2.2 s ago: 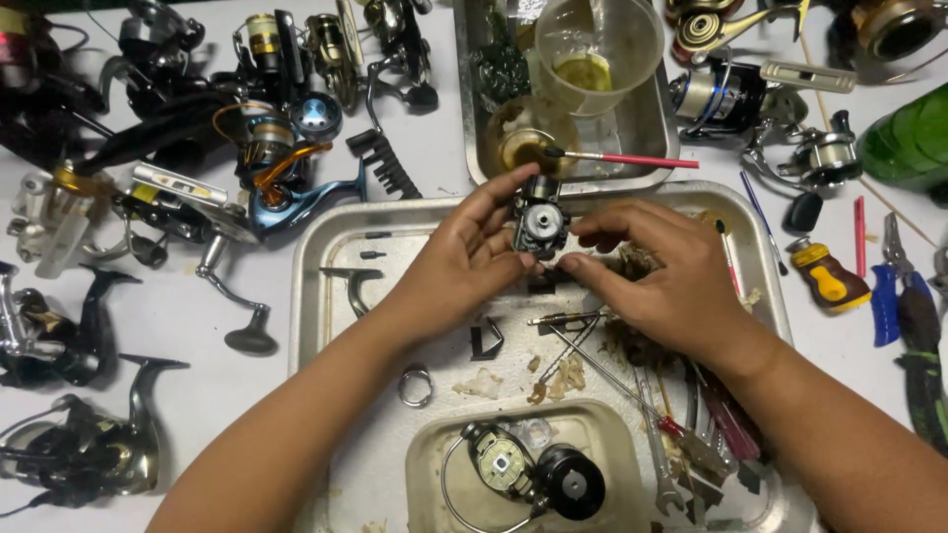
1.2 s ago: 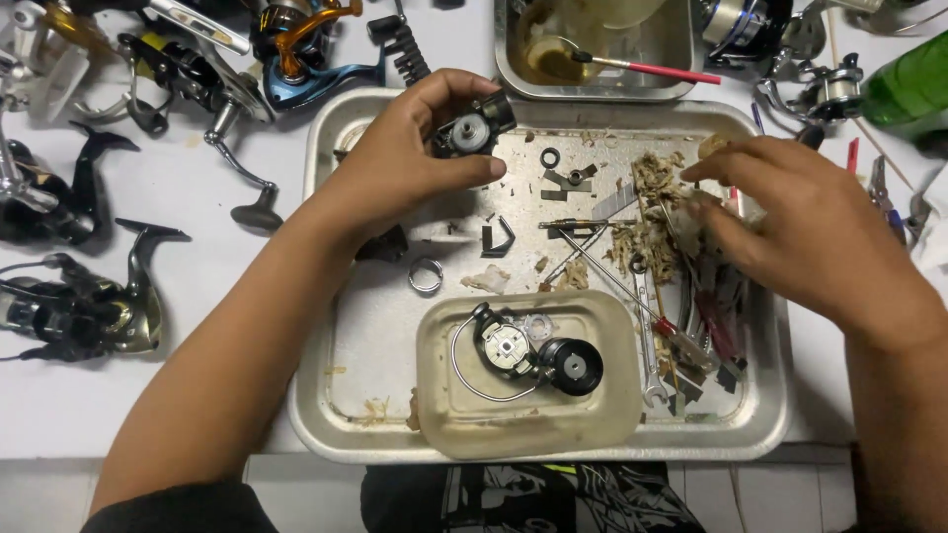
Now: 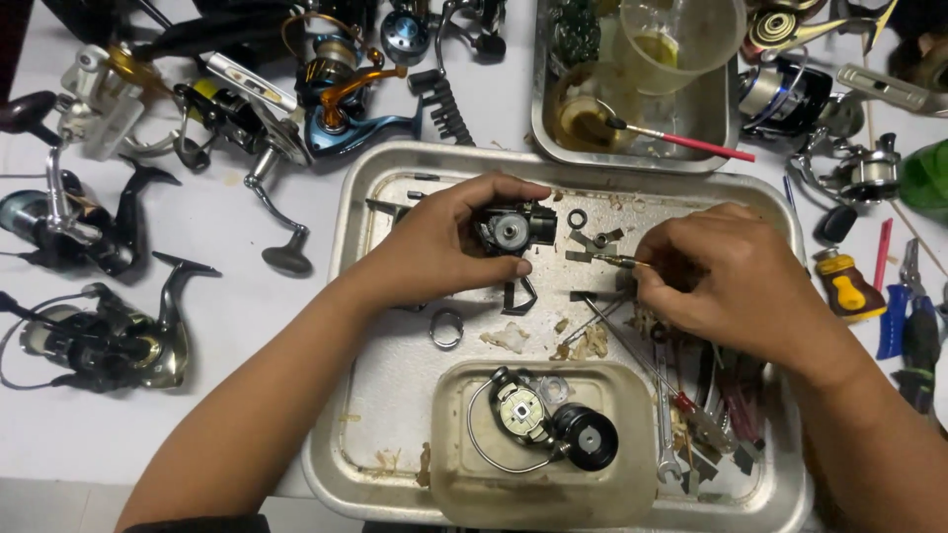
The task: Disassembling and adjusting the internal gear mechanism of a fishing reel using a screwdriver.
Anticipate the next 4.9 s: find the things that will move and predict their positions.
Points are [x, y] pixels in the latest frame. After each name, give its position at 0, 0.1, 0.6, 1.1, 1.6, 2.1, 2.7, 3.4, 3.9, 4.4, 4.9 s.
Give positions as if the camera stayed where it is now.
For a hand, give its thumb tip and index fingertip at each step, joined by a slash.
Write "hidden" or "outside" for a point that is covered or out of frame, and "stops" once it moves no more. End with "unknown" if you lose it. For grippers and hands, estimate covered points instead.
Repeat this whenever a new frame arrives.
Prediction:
black fishing reel body with silver gear: [514, 230] [515, 226] [559, 232] [558, 238] [558, 231] [552, 232] [556, 237] stops
thin metal reel shaft with brass pinion: [634, 264] [647, 250] [672, 243] [672, 240] [646, 243] [628, 241] stops
left hand: [526, 269]/[547, 199] [526, 269]/[550, 195] [550, 238]/[571, 214] [551, 232]/[568, 220] [555, 244]/[582, 211] [554, 255]/[587, 204] [560, 260]/[592, 212] [558, 258]/[598, 203] [559, 260]/[600, 200] [561, 260]/[603, 207] [561, 263]/[599, 193]
right hand: [641, 271]/[646, 266] [659, 261]/[661, 256] [681, 255]/[686, 237] [686, 249]/[685, 239] [661, 252]/[667, 244] [635, 247]/[643, 245] [625, 249]/[632, 242] stops

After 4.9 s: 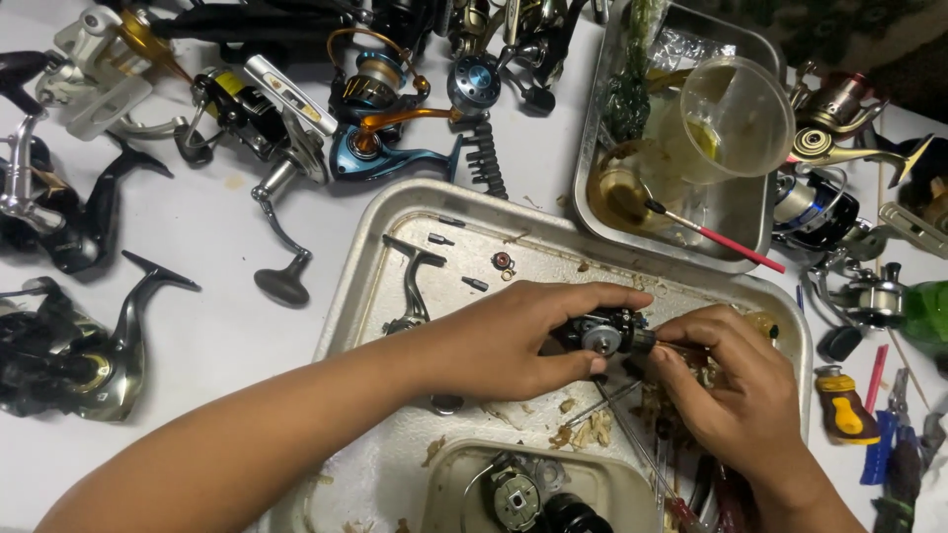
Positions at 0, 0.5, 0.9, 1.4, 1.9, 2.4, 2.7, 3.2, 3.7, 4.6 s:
black fishing reel body with silver gear: [604, 333] [611, 336] [609, 338] [604, 331] [608, 334] [615, 347] [615, 349] [621, 354] [618, 357] [621, 350]
thin metal reel shaft with brass pinion: [658, 343] [660, 345] [658, 347] [658, 343] [661, 345] [662, 354] [662, 353] [666, 355] stops
left hand: [601, 366]/[652, 298] [580, 328]/[645, 306] [575, 334]/[646, 309] [598, 357]/[648, 301] [598, 361]/[652, 306] [603, 371]/[663, 325] [604, 371]/[663, 331] [607, 372]/[668, 344] [605, 373]/[673, 343] [586, 360]/[659, 316]
right hand: [656, 349]/[662, 340] [655, 351]/[658, 337] [654, 353]/[656, 339] [663, 349]/[663, 339] [664, 351]/[666, 342] [660, 359]/[662, 347] [660, 359]/[664, 347] [660, 362]/[661, 347] [661, 370]/[668, 353] [663, 369]/[676, 362]

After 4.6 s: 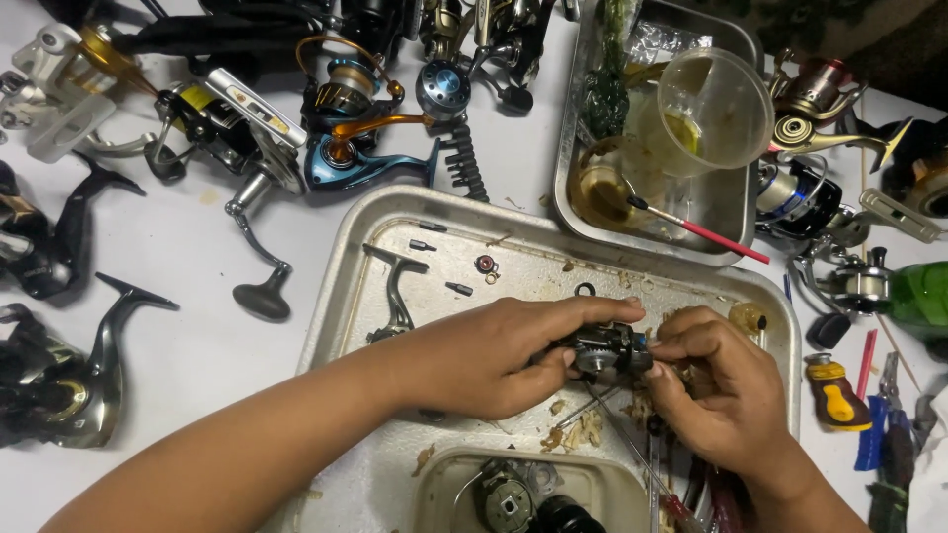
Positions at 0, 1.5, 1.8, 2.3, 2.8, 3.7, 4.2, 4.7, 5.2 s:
thin metal reel shaft with brass pinion: [656, 355] [653, 343] [655, 353] [655, 353] [653, 352] [661, 340] stops
left hand: [571, 362]/[641, 314] [584, 332]/[629, 307] [581, 340]/[635, 309] [585, 345]/[638, 310] [582, 343]/[638, 309] [573, 341]/[637, 307] [588, 358]/[641, 312] [557, 347]/[640, 313] [558, 350]/[638, 320]
right hand: [650, 366]/[663, 358] [650, 352]/[654, 343] [653, 356]/[662, 355] [657, 360]/[671, 359] [660, 359]/[670, 353] [675, 355]/[682, 338] [674, 346]/[674, 340] stops

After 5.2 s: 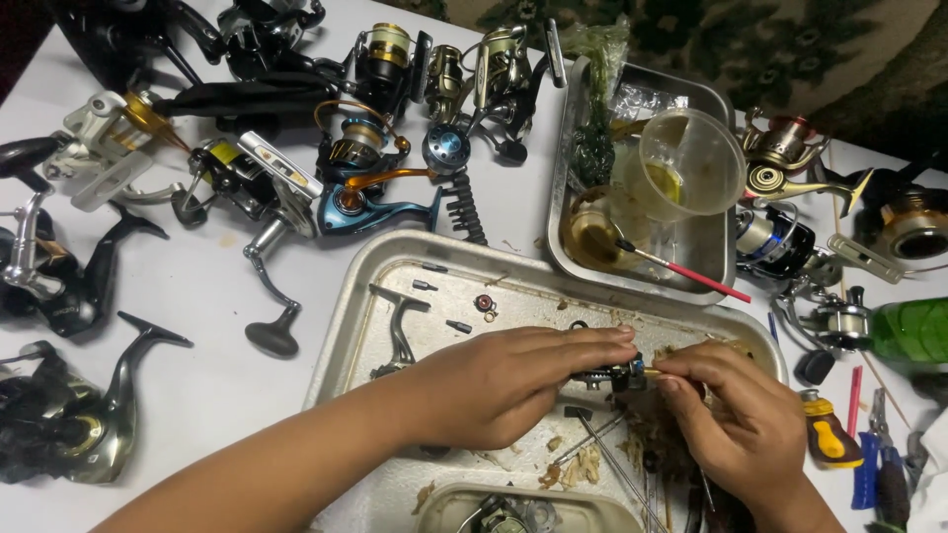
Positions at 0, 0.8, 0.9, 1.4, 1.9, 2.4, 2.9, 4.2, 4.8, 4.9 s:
black fishing reel body with silver gear: [603, 375] [601, 376] [601, 377] [603, 379] [597, 375] [595, 368] [595, 364] [592, 364] [583, 358] [580, 358]
thin metal reel shaft with brass pinion: [653, 372] [652, 374] [652, 374] [654, 381] [649, 378] [647, 375] [646, 371] [643, 370] [638, 365] [635, 365]
left hand: [553, 383]/[624, 354] [554, 382]/[623, 353] [551, 389]/[623, 352] [553, 386]/[624, 357] [553, 372]/[619, 354] [558, 372]/[618, 337] [561, 365]/[618, 331] [558, 366]/[613, 328] [573, 384]/[611, 315] [576, 387]/[608, 314]
right hand: [661, 375]/[659, 371] [662, 379]/[662, 380] [662, 381]/[662, 378] [666, 384]/[664, 382] [664, 385]/[661, 379] [660, 382]/[654, 376] [656, 380]/[656, 369] [649, 382]/[651, 365] [645, 375]/[645, 357] [644, 376]/[639, 359]

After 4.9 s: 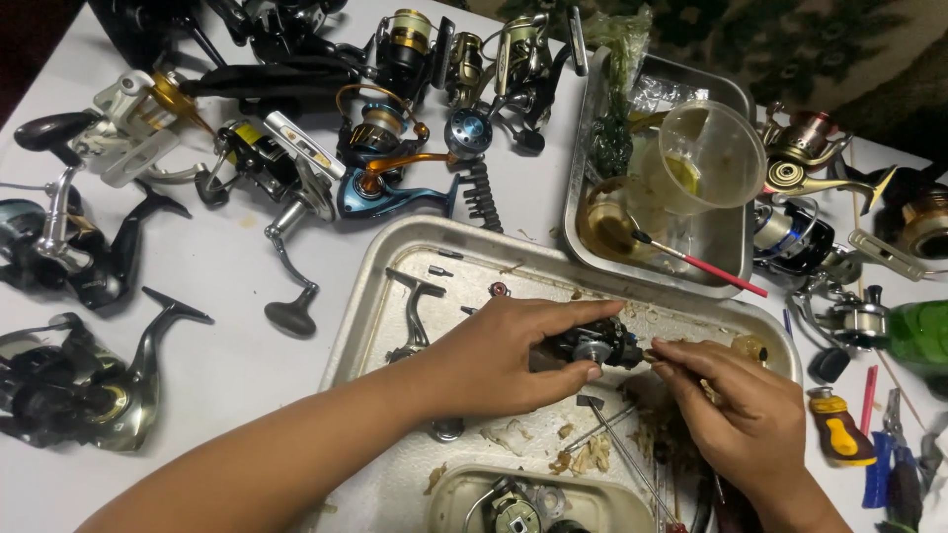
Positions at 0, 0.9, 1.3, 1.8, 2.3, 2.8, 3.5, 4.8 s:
thin metal reel shaft with brass pinion: [650, 355] [639, 350] [638, 368] [638, 352] [642, 355] [640, 357] [640, 361] [615, 301]
left hand: [591, 374]/[626, 302] [593, 371]/[623, 299] [596, 382]/[627, 321] [595, 371]/[616, 308] [591, 368]/[600, 342] [595, 376]/[600, 346] [596, 381]/[584, 350] [589, 348]/[608, 320]
right hand: [659, 366]/[654, 350] [652, 367]/[638, 344] [635, 388]/[635, 365] [646, 370]/[645, 354] [649, 368]/[651, 366] [651, 368]/[648, 366] [647, 370]/[646, 371] [632, 298]/[609, 265]

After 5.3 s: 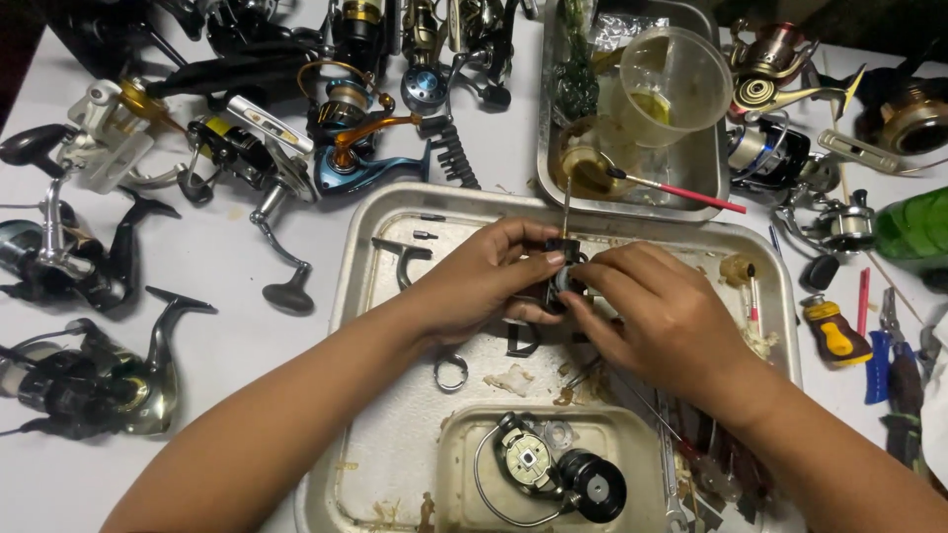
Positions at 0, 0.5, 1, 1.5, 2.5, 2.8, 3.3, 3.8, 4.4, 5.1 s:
left hand: [560, 265]/[563, 242] [564, 270]/[569, 252] [564, 268]/[566, 259] [562, 266]/[566, 252] [563, 262]/[568, 245] [565, 262]/[568, 239] [566, 263]/[566, 239] [563, 259]/[567, 238] [556, 250]/[569, 234] [557, 261]/[567, 218]
right hand: [566, 293]/[579, 276] [577, 299]/[573, 275] [580, 317]/[567, 284] [578, 317]/[565, 277] [581, 297]/[577, 272] [580, 294]/[588, 277] [583, 306]/[579, 275] [591, 299]/[593, 272] [603, 293]/[598, 266] [597, 274]/[594, 258]

